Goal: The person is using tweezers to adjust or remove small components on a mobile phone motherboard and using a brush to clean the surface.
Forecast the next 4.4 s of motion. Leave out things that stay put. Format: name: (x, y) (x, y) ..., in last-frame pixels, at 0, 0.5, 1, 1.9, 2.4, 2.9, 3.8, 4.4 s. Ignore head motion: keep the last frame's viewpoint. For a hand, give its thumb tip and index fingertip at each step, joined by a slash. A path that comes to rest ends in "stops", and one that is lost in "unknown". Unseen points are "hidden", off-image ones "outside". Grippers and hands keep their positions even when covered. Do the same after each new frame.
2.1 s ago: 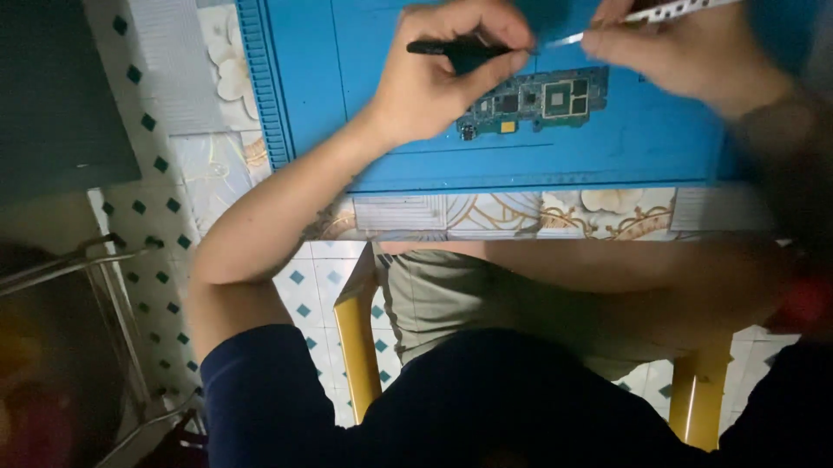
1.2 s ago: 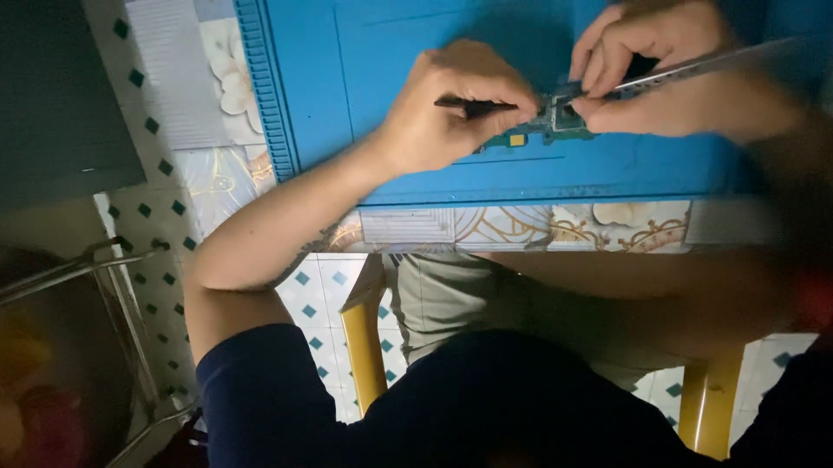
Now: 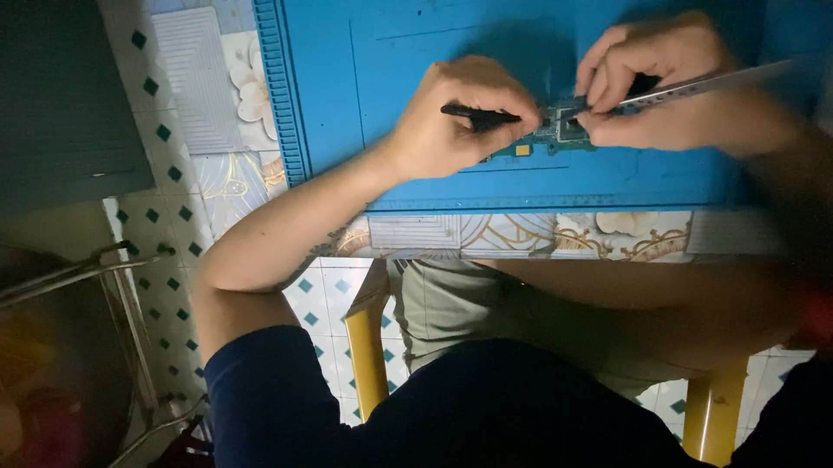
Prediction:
silver perforated tweezers: (677, 90) (677, 90) (672, 95) (669, 96) (673, 92) (673, 91) (676, 96) (670, 105)

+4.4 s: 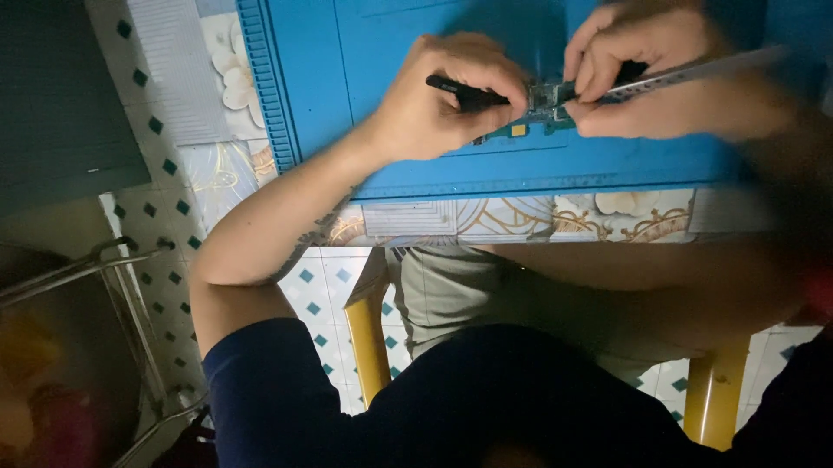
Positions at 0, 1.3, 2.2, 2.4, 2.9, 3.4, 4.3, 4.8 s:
right hand: (566, 115)/(600, 105) (573, 120)/(596, 103) (568, 116)/(593, 101) (569, 119)/(595, 102) (571, 117)/(595, 101) (569, 118)/(593, 101) (565, 117)/(593, 104) (558, 101)/(574, 88)

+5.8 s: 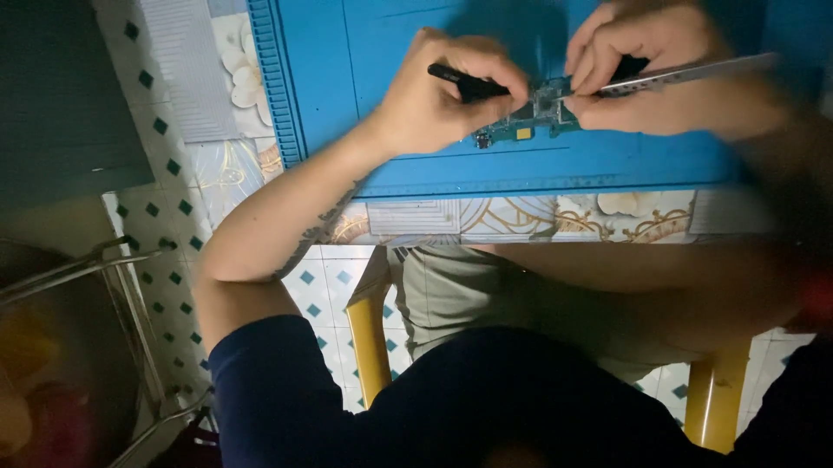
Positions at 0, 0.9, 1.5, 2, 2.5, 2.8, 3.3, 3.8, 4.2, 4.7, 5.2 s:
left hand: (529, 100)/(526, 101) (529, 102)/(526, 104) (527, 101)/(524, 105) (529, 102)/(526, 104) (528, 103)/(524, 106) (525, 102)/(524, 102) (535, 112)/(529, 113) (536, 111)/(530, 113) (535, 115)/(530, 113) (535, 117)/(528, 120) (531, 115)/(524, 118)
right hand: (567, 108)/(594, 96) (571, 116)/(596, 101) (571, 115)/(595, 101) (572, 113)/(597, 99) (571, 114)/(595, 98) (579, 107)/(596, 92) (589, 126)/(593, 108) (585, 127)/(597, 108) (580, 127)/(597, 106) (578, 121)/(602, 103) (587, 127)/(592, 109)

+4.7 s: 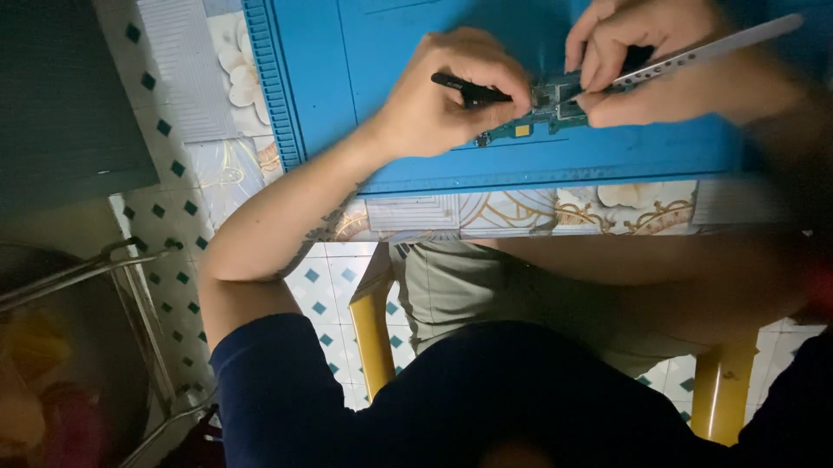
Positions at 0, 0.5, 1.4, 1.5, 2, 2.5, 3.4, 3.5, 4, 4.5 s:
silver perforated tweezers: (679, 61) (673, 66) (668, 79) (669, 78) (671, 80) (673, 83) (663, 92) (670, 88) stops
right hand: (580, 111)/(604, 92) (589, 116)/(594, 98) (593, 128)/(594, 110) (593, 129)/(593, 110) (590, 128)/(595, 109) (596, 131)/(596, 112) (586, 130)/(590, 115) (591, 130)/(597, 114) (586, 129)/(592, 109) (592, 128)/(592, 109)

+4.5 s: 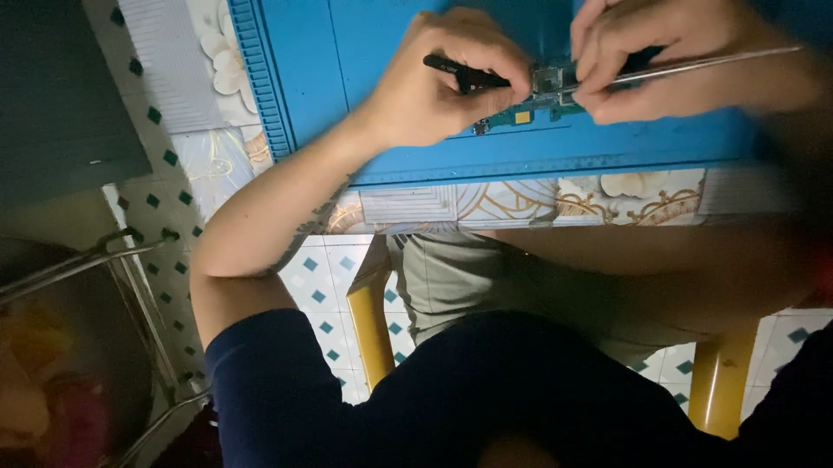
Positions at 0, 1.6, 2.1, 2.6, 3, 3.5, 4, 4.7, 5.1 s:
black tweezers: (469, 73) (550, 58) (469, 39) (425, 85) stops
silver perforated tweezers: (679, 68) hidden outside (639, 47) (618, 41) (614, 39) (613, 35) (617, 40) (606, 32)
left hand: (533, 91)/(526, 95) (611, 62)/(615, 63) (527, 44)/(541, 45) (483, 93)/(477, 102) (480, 96)/(469, 108) (480, 95)/(471, 104) (481, 98)/(474, 103) (482, 97)/(474, 99) (485, 98)/(482, 89)

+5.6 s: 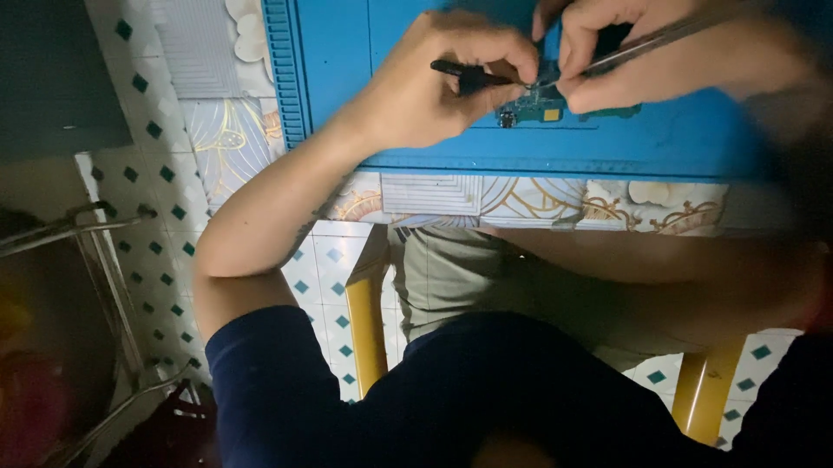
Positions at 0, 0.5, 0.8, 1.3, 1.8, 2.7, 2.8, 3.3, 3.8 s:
black tweezers: (478, 75) (474, 66) (468, 65) (462, 66) (456, 61) (464, 67) stops
silver perforated tweezers: (651, 43) (650, 36) (647, 36) (641, 49) (634, 61) (642, 55) (643, 51) (646, 50) (653, 46)
left hand: (531, 90)/(529, 81) (531, 83)/(529, 77) (521, 79)/(520, 78) (516, 85)/(512, 85) (511, 90)/(510, 86) (521, 91)/(515, 89) stops
right hand: (572, 97)/(571, 79) (563, 88)/(566, 70) (560, 89)/(561, 73) (552, 97)/(562, 85) (551, 104)/(548, 91) (557, 101)/(567, 87) (556, 102)/(568, 89) (559, 103)/(571, 88) (575, 99)/(580, 81)

